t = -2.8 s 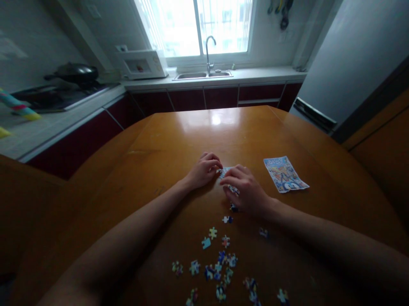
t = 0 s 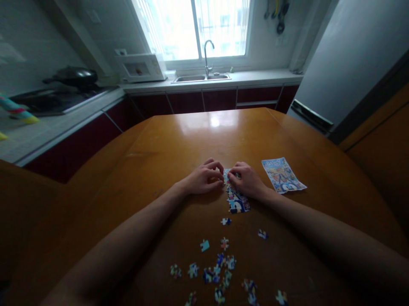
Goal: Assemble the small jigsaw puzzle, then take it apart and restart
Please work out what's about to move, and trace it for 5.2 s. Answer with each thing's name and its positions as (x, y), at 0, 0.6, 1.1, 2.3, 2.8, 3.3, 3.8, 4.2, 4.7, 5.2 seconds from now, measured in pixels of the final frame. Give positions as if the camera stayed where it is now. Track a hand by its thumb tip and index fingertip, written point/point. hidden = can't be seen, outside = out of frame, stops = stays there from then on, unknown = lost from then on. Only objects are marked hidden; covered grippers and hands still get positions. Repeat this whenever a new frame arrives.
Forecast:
left hand: (223, 183)/(224, 184) (214, 178)/(222, 184) (216, 176)/(223, 182) (213, 175)/(224, 179) (213, 173)/(222, 178) (214, 173)/(222, 178) (213, 172)/(222, 177) (214, 172)/(222, 177) (212, 173)/(222, 176) (210, 156)/(217, 155)
right hand: (229, 174)/(229, 178) (235, 174)/(229, 179) (235, 173)/(229, 178) (235, 173)/(229, 177) (236, 172)/(230, 177) stops

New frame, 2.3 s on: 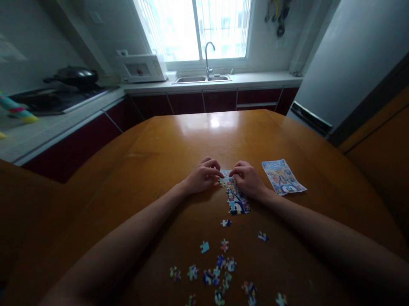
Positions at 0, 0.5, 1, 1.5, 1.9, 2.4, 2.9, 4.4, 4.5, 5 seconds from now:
green multicolored puzzle piece: (175, 274) (175, 274) (175, 274) (175, 274) (175, 274) (175, 274) (175, 274) (220, 184) (223, 183) (223, 182)
left hand: (214, 176)/(225, 180) (213, 174)/(223, 179) (214, 174)/(223, 179) (214, 173)/(222, 178) (214, 173)/(222, 178) (212, 174)/(223, 177) (210, 157)/(217, 156) (220, 188)/(219, 186) (225, 186)/(222, 182) (224, 184)/(220, 179)
right hand: (235, 174)/(230, 178) (236, 173)/(230, 178) (236, 173)/(230, 178) (236, 173)/(230, 178) (236, 172)/(231, 176) (238, 173)/(231, 177) (238, 172)/(232, 175) (239, 171)/(232, 174) (239, 171)/(232, 173) (226, 185)/(226, 183)

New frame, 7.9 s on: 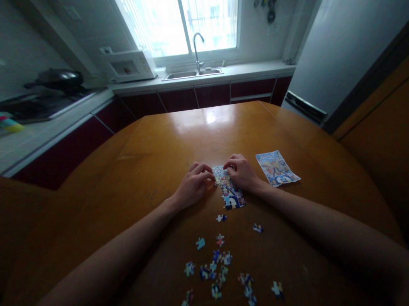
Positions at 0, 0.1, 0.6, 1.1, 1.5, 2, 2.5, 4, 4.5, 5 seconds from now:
pink puzzle piece: (220, 240) (220, 240) (220, 240) (220, 240) (220, 240) (220, 240) (220, 240) (219, 222) (214, 175) (217, 178)
left hand: (206, 179)/(216, 184) (206, 179)/(215, 184) (205, 180)/(215, 184) (208, 181)/(218, 186) (207, 181)/(221, 186) (205, 184)/(219, 186) (205, 183)/(217, 185) (224, 224)/(224, 231) (213, 176)/(216, 174) (216, 179)/(214, 178)
right hand: (229, 168)/(224, 171) (229, 167)/(224, 171) (229, 167)/(224, 171) (229, 167)/(224, 171) (229, 167)/(224, 171) (229, 167)/(224, 171) (229, 167)/(225, 171) (229, 167)/(224, 171) (228, 168)/(223, 170) (220, 178)/(220, 181)

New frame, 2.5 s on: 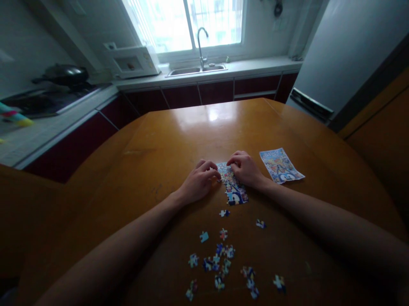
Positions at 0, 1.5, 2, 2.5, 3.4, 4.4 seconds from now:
pink puzzle piece: (224, 234) (222, 216) (217, 171) (220, 173) (222, 185) (222, 184)
left hand: (208, 178)/(220, 180) (227, 218)/(227, 225) (216, 171)/(220, 170) (220, 175)/(217, 174) (222, 186)/(223, 187) (220, 185)/(223, 185)
right hand: (232, 164)/(228, 167) (233, 164)/(227, 168) (231, 164)/(226, 166) (223, 173)/(223, 177) (228, 162)/(232, 170) (226, 171)/(223, 172)

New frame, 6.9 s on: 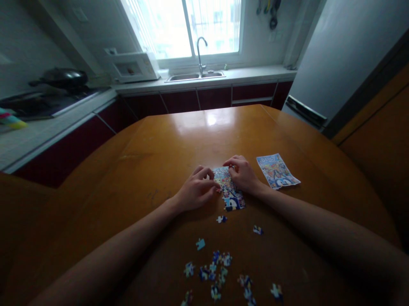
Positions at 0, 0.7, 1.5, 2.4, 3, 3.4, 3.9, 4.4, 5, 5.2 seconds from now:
dark blue and white puzzle piece: (204, 273) (204, 273) (204, 273) (204, 273) (204, 273) (204, 273) (204, 273) (205, 273) (221, 197) (220, 183)
left hand: (216, 188)/(221, 190) (217, 190)/(221, 191) (218, 191)/(222, 191) (217, 195)/(224, 196) (222, 220)/(226, 223) (211, 233)/(208, 245) (202, 282)/(205, 275) (201, 280)/(205, 275) (217, 198)/(221, 198) (220, 187)/(221, 184)

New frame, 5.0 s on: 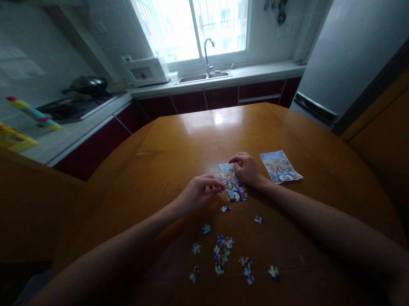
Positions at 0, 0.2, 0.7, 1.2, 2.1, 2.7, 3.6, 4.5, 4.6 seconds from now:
dark blue and white puzzle piece: (225, 189) (224, 177) (220, 173) (221, 171) (223, 175) (222, 177) (224, 173) (226, 183) (227, 184)
left hand: (221, 189)/(225, 190) (224, 180)/(225, 178) (220, 176)/(220, 173) (218, 173)/(223, 168) (222, 179)/(222, 172) (222, 180)/(222, 175) (222, 179)/(224, 174) (226, 185)/(227, 183) (226, 187)/(227, 187)
right hand: (235, 163)/(229, 165) (236, 163)/(229, 165) (225, 173)/(221, 173) (225, 173)/(223, 170) (226, 174)/(225, 174) (229, 165)/(225, 165) (226, 174)/(223, 168) (230, 162)/(228, 162) (232, 163)/(229, 163)

